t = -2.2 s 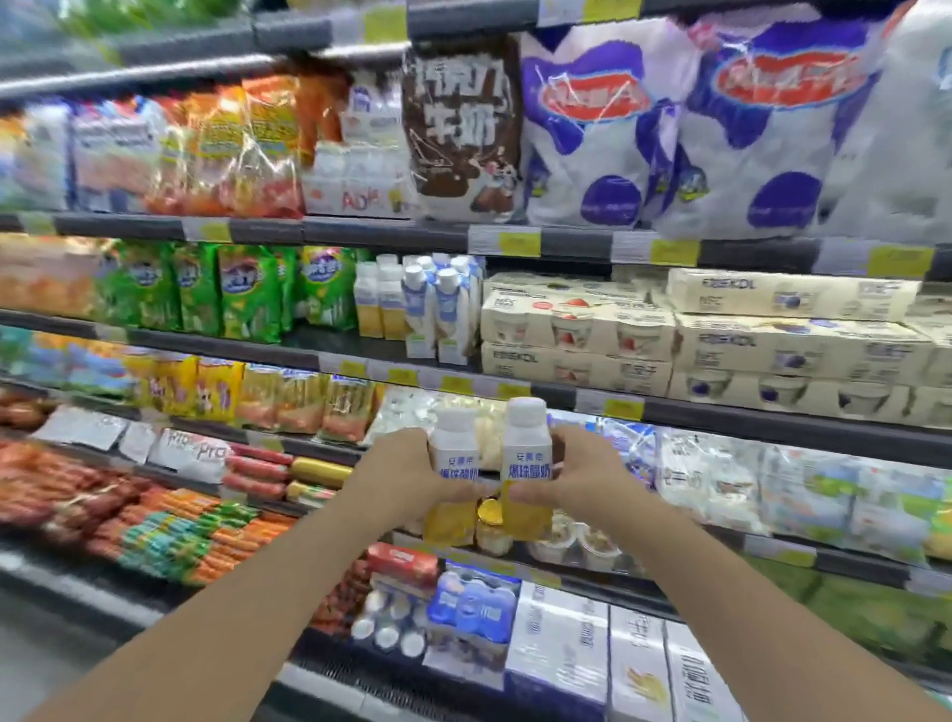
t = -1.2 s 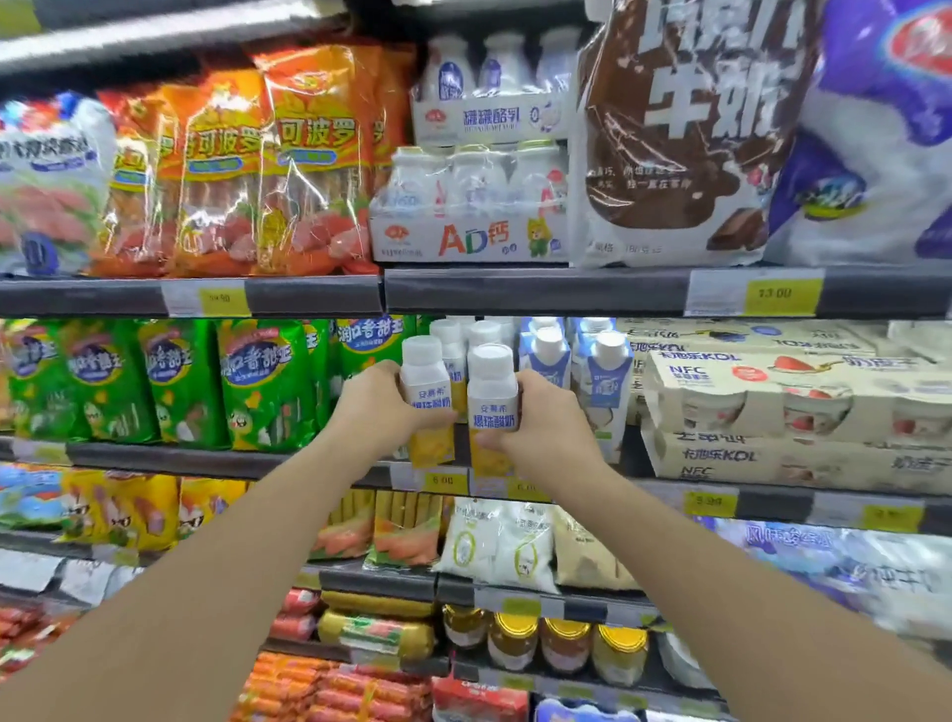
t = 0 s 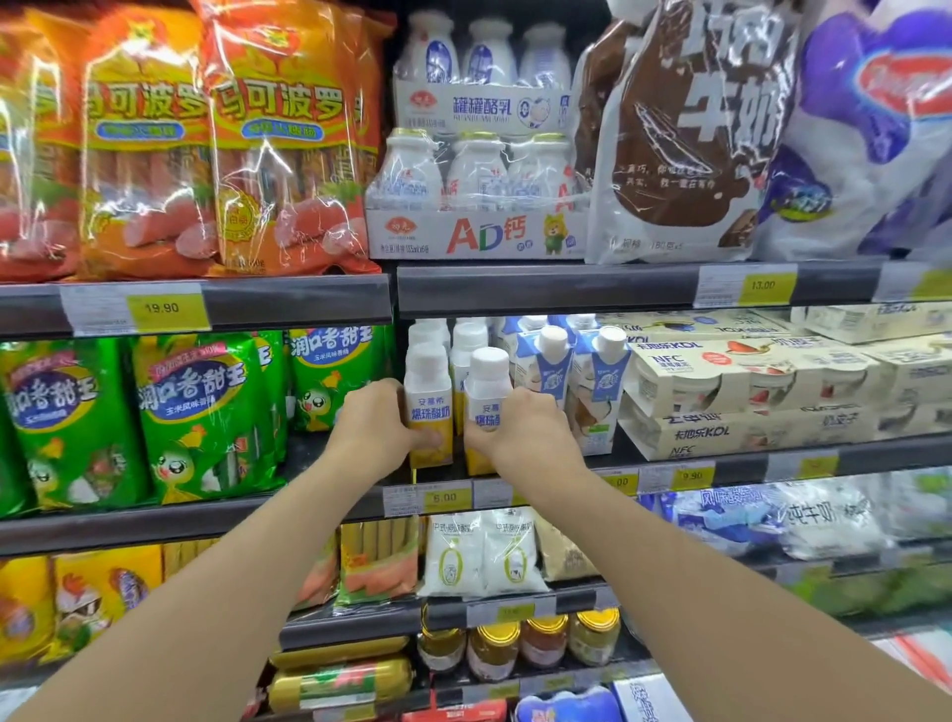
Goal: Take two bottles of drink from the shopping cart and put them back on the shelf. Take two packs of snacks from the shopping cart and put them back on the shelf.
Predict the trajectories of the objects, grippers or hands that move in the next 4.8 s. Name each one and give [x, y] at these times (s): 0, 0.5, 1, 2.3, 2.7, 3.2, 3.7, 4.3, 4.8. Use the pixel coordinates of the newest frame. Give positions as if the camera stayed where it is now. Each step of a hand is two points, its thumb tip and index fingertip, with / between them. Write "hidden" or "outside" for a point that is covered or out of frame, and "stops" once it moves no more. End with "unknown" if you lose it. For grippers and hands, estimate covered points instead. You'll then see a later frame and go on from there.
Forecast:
left hand: [444, 437]/[419, 410] [442, 431]/[414, 405] [421, 443]/[388, 424] outside outside outside outside outside outside
right hand: [469, 419]/[501, 422] [464, 417]/[508, 405] [478, 429]/[516, 444] outside outside outside outside outside outside

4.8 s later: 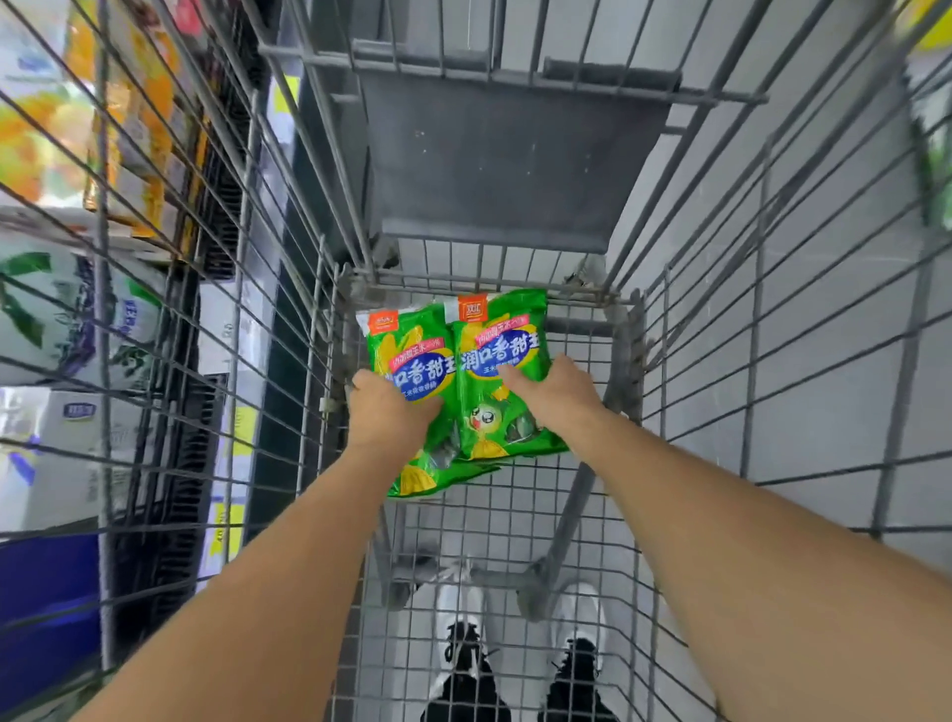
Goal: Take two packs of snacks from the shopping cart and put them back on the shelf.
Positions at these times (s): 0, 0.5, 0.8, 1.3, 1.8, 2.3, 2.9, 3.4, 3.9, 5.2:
green corn sausage snack pack: [416, 399] [428, 411] [404, 431] hidden hidden hidden hidden hidden hidden hidden
green corn sausage snack pack: [503, 375] [515, 401] [554, 410] hidden hidden hidden hidden hidden hidden hidden
left hand: [441, 399]/[380, 389] [465, 413]/[425, 412] [448, 419]/[387, 418] unknown
right hand: [495, 366]/[548, 371] [484, 412]/[527, 398] [512, 441]/[551, 409] unknown

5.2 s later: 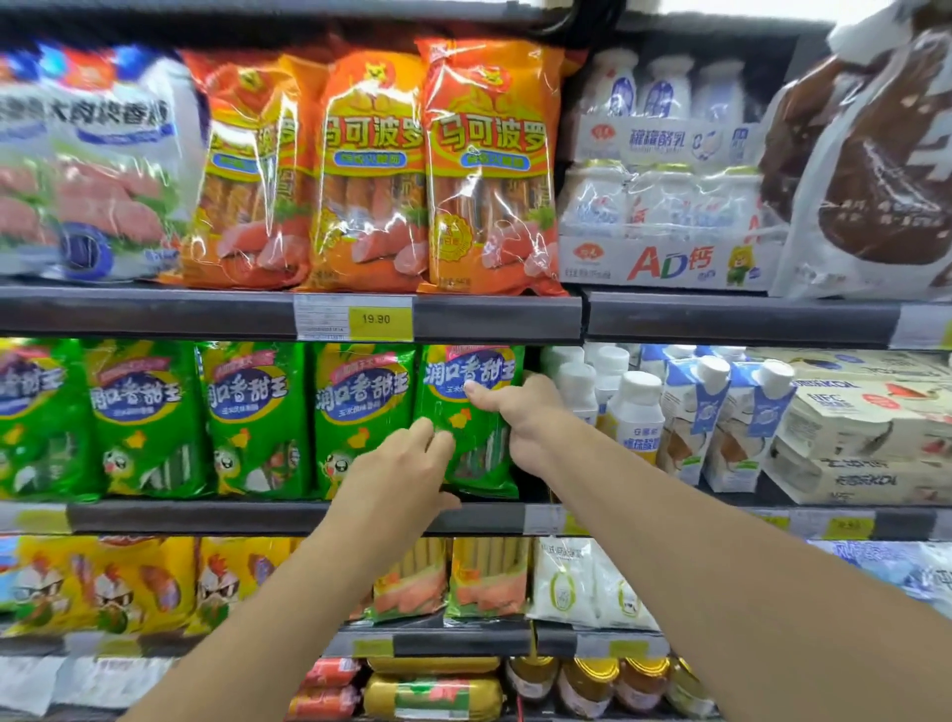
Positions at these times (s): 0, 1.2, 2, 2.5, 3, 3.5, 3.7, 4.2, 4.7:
white and yellow yogurt drink bottle: [577, 396] [572, 423] [569, 424] [584, 409] stops
white and yellow yogurt drink bottle: [634, 423] [634, 423] [635, 430] [651, 433] stops
left hand: [450, 532]/[429, 472] [590, 471]/[548, 428] [592, 479]/[555, 437] [576, 454]/[542, 435] [743, 417]/[689, 353] [713, 401]/[668, 353] [715, 402]/[683, 362] [711, 402]/[676, 360] [709, 402]/[672, 363]
right hand: [442, 385]/[476, 382] [632, 491]/[664, 503] [613, 477]/[646, 493] [693, 493]/[713, 498] [735, 484]/[754, 487] [727, 477]/[755, 485] [725, 474]/[756, 484] [725, 473]/[756, 484] [715, 456]/[750, 475]

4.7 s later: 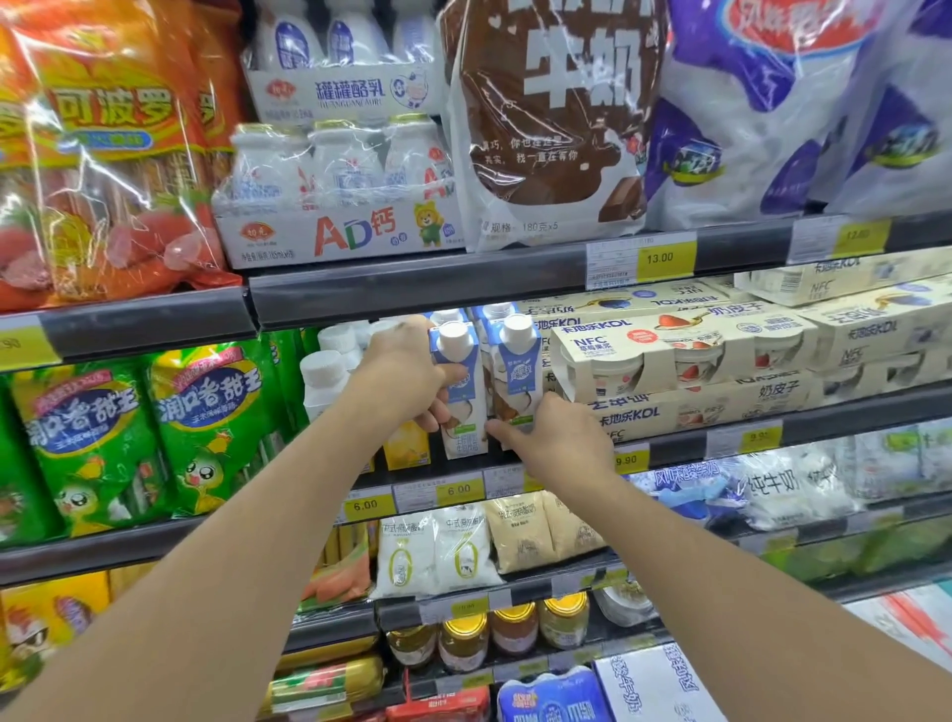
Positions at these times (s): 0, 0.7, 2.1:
white and yellow yogurt drink bottle: [326, 387] [326, 387] [338, 412]
white and yellow yogurt drink bottle: [405, 429] [405, 429] [398, 406]
left hand: [462, 367]/[437, 330] [463, 382]/[449, 380] [366, 441]/[328, 424]
right hand: [486, 417]/[533, 428] [499, 434]/[534, 445] [401, 453]/[438, 474]

